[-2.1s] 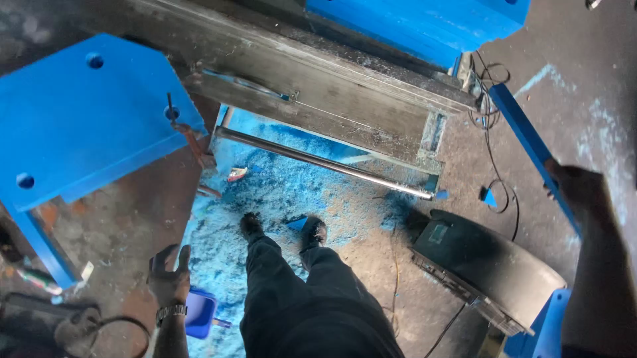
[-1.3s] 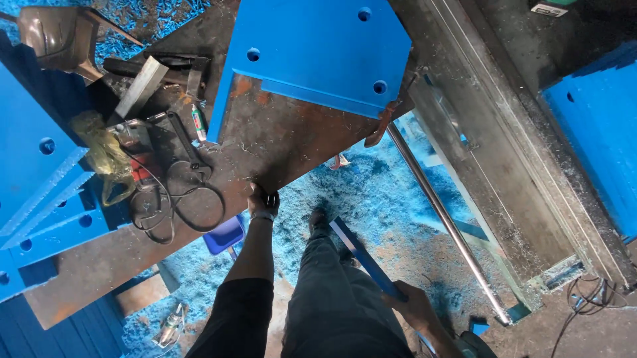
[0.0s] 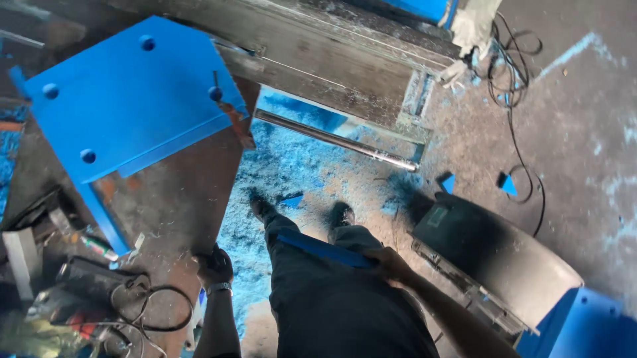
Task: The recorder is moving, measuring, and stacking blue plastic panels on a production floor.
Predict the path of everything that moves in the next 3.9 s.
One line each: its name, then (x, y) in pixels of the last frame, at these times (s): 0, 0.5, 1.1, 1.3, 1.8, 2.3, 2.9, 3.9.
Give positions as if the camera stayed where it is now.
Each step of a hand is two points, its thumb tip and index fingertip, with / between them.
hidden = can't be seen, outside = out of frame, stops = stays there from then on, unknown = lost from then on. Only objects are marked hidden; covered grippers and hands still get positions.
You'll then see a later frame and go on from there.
narrow blue plastic strip: (340, 256) (332, 248) (267, 241) (258, 233) (299, 94) (219, 23) (175, 19) (167, 15)
rusty metal sliding saw table: (149, 234) (146, 232) (133, 232) (129, 232) (136, 231) (127, 228) (87, 211) (87, 211)
left hand: (194, 253)/(202, 247) (194, 258)/(204, 248) (189, 261)/(203, 252) (189, 261)/(204, 252) (205, 261)/(206, 254) (192, 259)/(205, 255) (165, 224)/(189, 250) (68, 155)/(52, 163)
right hand: (368, 269)/(360, 253) (342, 262)/(348, 255) (270, 256)/(278, 246) (267, 252)/(274, 243) (290, 107)/(299, 100) (220, 36)/(230, 21) (186, 44)/(189, 33) (134, 44)/(154, 19)

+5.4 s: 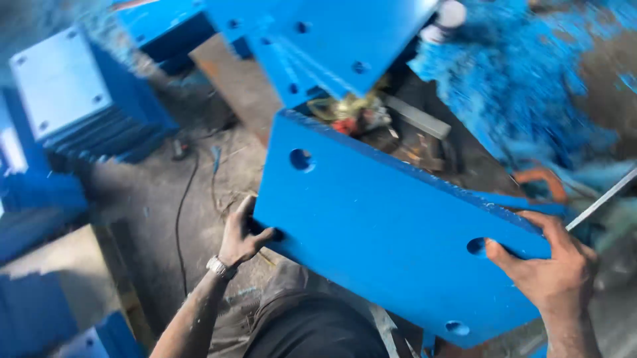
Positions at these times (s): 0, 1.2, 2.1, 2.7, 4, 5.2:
blue four-hole panel with a cut corner: (393, 234) (98, 226) outside outside outside outside
left hand: (272, 233)/(267, 204) (35, 338)/(77, 332) outside outside outside outside
right hand: (494, 245)/(524, 220) (63, 160)/(86, 165) (23, 339)/(43, 318) (77, 355)/(78, 345) (102, 327)/(104, 327) (98, 329)/(98, 330)

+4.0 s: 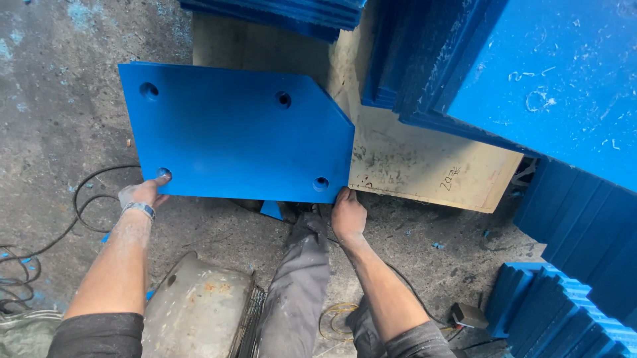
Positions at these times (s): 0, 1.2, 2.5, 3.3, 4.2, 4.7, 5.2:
blue four-hole panel with a cut corner: (237, 134) (237, 135) (242, 146) (239, 145) (240, 141) stops
left hand: (165, 179)/(151, 189) (167, 178)/(153, 186) (169, 187)/(147, 189) (275, 104)/(265, 83) (172, 154)/(142, 158) (168, 167)/(149, 170) (169, 192)/(137, 165)
right hand: (345, 201)/(345, 199) (346, 199)/(347, 195) (327, 209)/(339, 209) (338, 204)/(335, 215) (336, 183)/(347, 179) (333, 181)/(347, 177) (340, 208)/(349, 196)

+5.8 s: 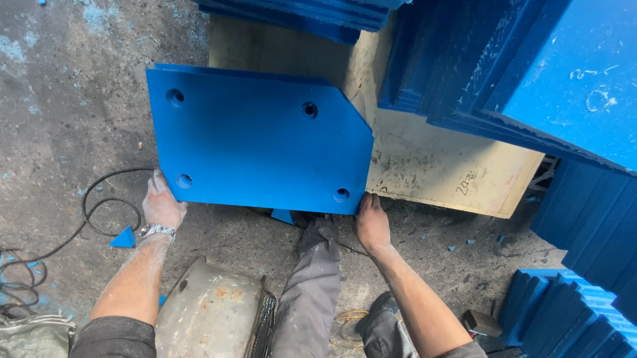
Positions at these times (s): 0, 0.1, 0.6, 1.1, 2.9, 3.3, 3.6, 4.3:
blue four-hole panel with a cut corner: (259, 141) (258, 145) (258, 147) (262, 145) (262, 138) (262, 138) (262, 138) (246, 136)
left hand: (185, 196)/(157, 170) (189, 206)/(155, 169) (299, 213)/(276, 172) (298, 210)/(277, 170) outside outside (367, 233)/(338, 208) (358, 159)/(344, 126)
right hand: (349, 219)/(368, 199) (344, 210)/(376, 190) (344, 124)/(356, 118) (335, 121)/(352, 112) (450, 348)/(455, 321) (410, 357)/(413, 332) (416, 208)/(412, 194) (366, 161)/(359, 141)

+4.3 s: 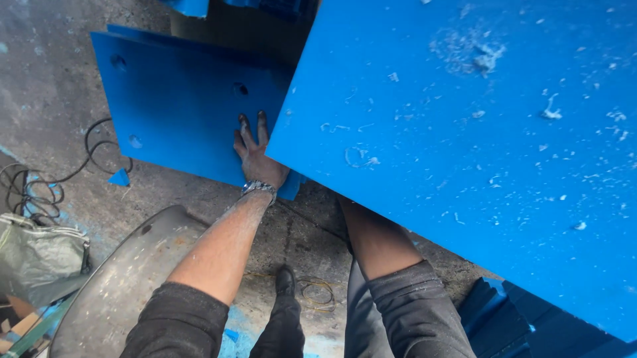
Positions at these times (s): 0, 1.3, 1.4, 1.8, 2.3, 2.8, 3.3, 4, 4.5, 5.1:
left hand: (289, 150)/(276, 118) outside outside outside outside outside outside outside outside outside

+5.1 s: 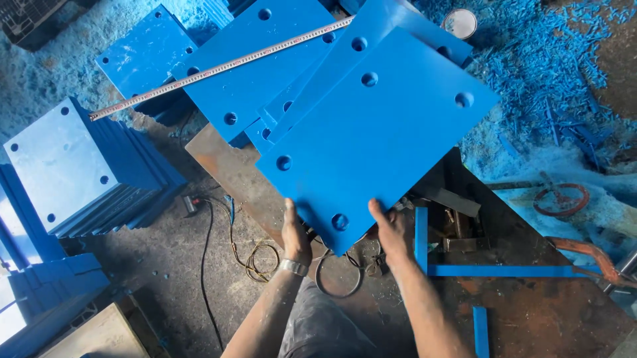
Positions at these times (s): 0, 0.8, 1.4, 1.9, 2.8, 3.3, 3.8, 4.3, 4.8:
rectangular blue four-hole panel: (370, 139) (323, 225) (536, 357) outside outside outside outside outside outside
left hand: (284, 197)/(291, 206) (235, 236)/(239, 238) (529, 299)/(508, 281) outside/(594, 352) (579, 318)/(566, 297) (586, 323)/(573, 302) (572, 337)/(580, 329) (541, 334)/(554, 328) (553, 332)/(556, 325)
right hand: (375, 204)/(380, 222) (458, 260)/(449, 239) outside outside outside outside outside outside outside

